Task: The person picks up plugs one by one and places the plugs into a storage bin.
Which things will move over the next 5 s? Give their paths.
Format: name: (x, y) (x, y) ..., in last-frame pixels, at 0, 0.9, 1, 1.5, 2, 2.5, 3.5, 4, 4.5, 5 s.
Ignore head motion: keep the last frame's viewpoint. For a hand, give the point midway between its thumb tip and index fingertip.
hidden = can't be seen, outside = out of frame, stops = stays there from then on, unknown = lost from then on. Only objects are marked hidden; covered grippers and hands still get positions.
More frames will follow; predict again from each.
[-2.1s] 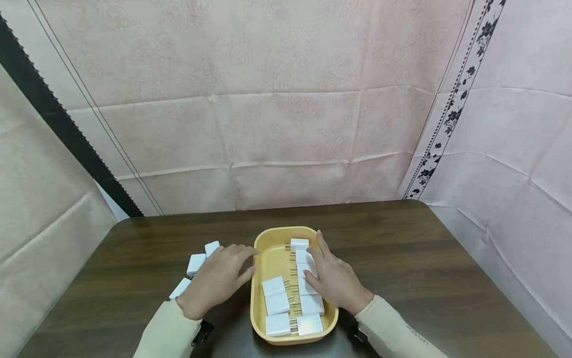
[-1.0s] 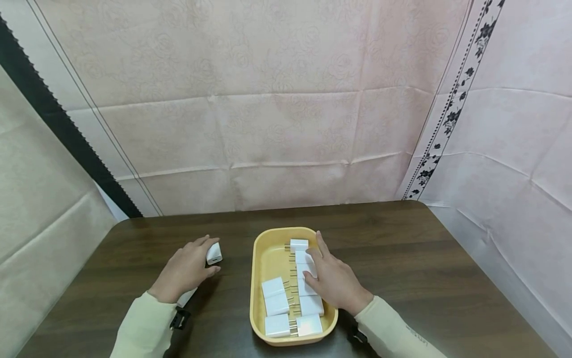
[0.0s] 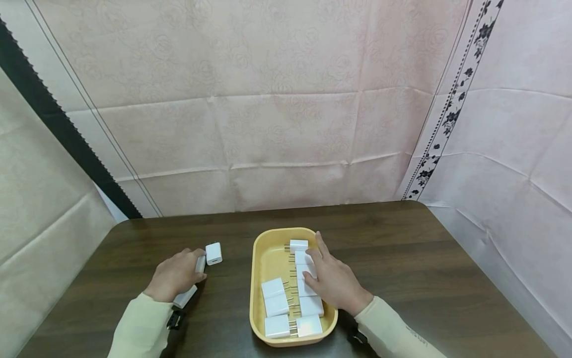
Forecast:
white charger plug: (199, 265) (200, 265) (200, 265) (201, 266) (202, 262) (206, 257) (225, 254) (233, 256) (243, 258) (250, 260)
left hand: (202, 267) (203, 267) (202, 267) (203, 268) (204, 265) (208, 258) (227, 253) (238, 251) (247, 253) (254, 256)

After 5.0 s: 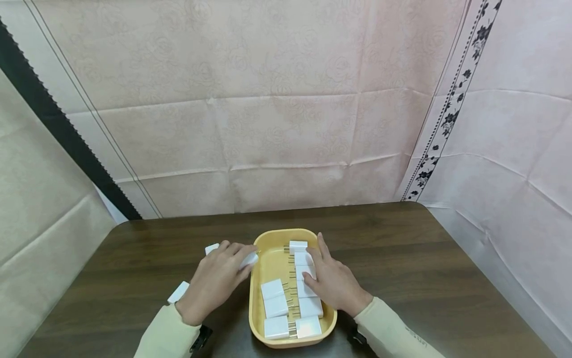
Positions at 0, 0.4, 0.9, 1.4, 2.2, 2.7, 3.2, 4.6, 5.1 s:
white charger plug: (249, 261) (257, 263) (262, 265) (265, 268) (270, 268) (269, 268) (270, 268) stops
left hand: (254, 257) (262, 260) (266, 262) (269, 266) (275, 268) (274, 267) (274, 265) (274, 272) (273, 272)

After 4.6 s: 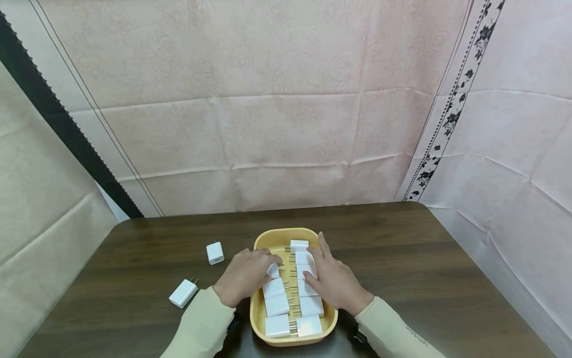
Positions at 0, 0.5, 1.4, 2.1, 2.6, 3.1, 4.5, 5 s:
left hand: (275, 271) (274, 271) (275, 272) (275, 274) (272, 261) (258, 244) (215, 251) (220, 250)

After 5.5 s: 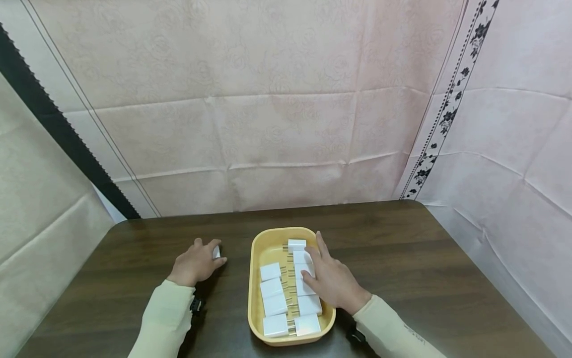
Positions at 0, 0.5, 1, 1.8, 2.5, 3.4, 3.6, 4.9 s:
white charger plug: (216, 253) (216, 254) (217, 255) (217, 254) (224, 249) (241, 244) (248, 245) (269, 254)
left hand: (221, 253) (219, 258) (219, 258) (219, 259) (225, 251) (243, 247) (250, 248) (272, 259)

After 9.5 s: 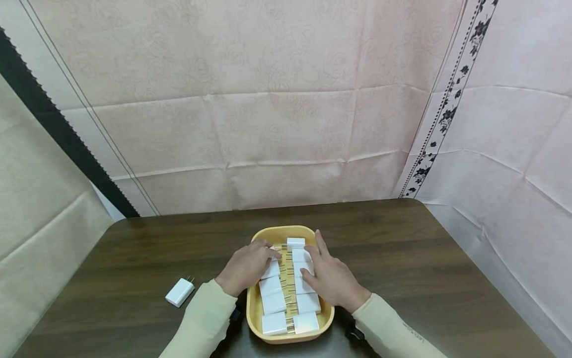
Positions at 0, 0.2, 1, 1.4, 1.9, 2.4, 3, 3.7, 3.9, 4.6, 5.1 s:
left hand: (274, 259) (274, 259) (275, 260) (275, 262) (273, 267) (269, 262) (250, 259) (222, 268) (216, 273) (193, 277) (193, 281)

